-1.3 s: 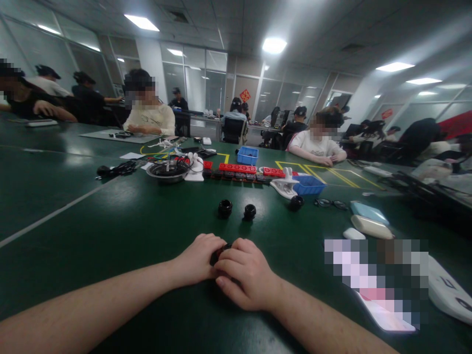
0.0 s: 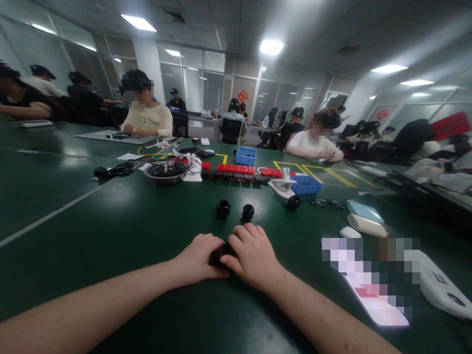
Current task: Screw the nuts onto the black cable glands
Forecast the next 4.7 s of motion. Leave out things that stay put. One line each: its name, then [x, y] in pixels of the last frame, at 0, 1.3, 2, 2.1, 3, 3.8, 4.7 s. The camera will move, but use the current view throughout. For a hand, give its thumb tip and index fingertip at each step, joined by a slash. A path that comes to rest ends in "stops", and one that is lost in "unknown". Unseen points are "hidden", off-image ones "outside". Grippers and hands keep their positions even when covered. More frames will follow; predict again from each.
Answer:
right hand: [218, 258]/[230, 247] [223, 256]/[220, 248] [222, 256]/[220, 249] [222, 257]/[220, 248] [216, 285]/[215, 275] [231, 240]/[228, 230] [223, 256]/[219, 249]

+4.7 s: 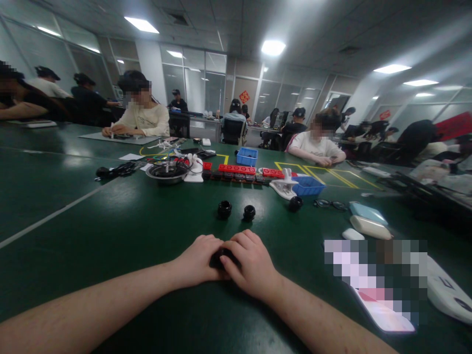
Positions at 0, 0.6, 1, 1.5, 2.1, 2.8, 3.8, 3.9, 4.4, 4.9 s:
right hand: [224, 257]/[220, 250] [224, 257]/[220, 250] [224, 259]/[222, 250] [224, 260]/[223, 251] [221, 261]/[224, 250] [218, 272]/[215, 258] [230, 245]/[229, 244] [230, 247]/[226, 236] [225, 258]/[221, 250] [225, 257]/[221, 251]

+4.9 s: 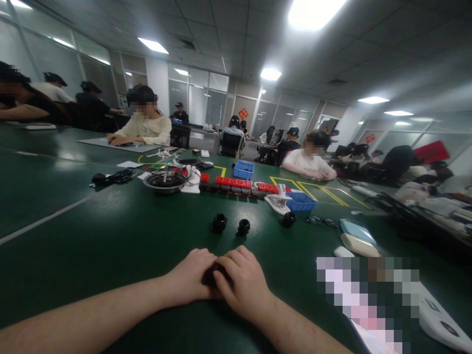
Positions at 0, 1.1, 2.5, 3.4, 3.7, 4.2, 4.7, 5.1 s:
right hand: [218, 272]/[214, 266] [218, 273]/[213, 267] [211, 294]/[205, 293] [228, 255]/[219, 250] [228, 262]/[222, 250] [219, 271]/[215, 269] stops

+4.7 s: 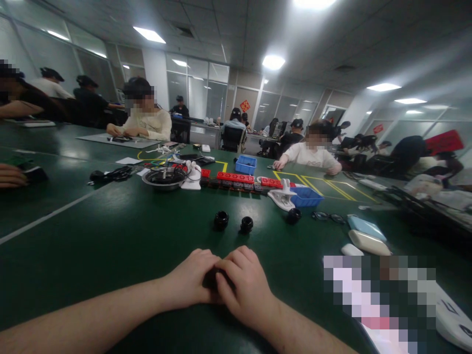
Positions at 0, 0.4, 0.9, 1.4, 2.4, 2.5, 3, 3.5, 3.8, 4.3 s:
black cable gland with nut: [214, 278] [213, 282] [213, 280] [213, 281] [213, 278] [213, 280] [220, 270] [221, 276] [221, 276] [216, 278]
left hand: [224, 299]/[223, 280] [224, 300]/[221, 282] [224, 302]/[220, 283] [225, 302]/[219, 284] [221, 294]/[219, 282] [220, 294]/[219, 284] [218, 287]/[214, 279] [222, 302]/[220, 280] [222, 298]/[222, 279] [221, 296]/[221, 283]
right hand: [220, 276]/[214, 272] [221, 275]/[215, 274] [225, 275]/[215, 273] [225, 272]/[215, 269] [220, 279]/[213, 270] [217, 288]/[211, 276] [217, 298]/[229, 304] [231, 263]/[218, 247] [223, 275]/[219, 258] [221, 275]/[215, 270]

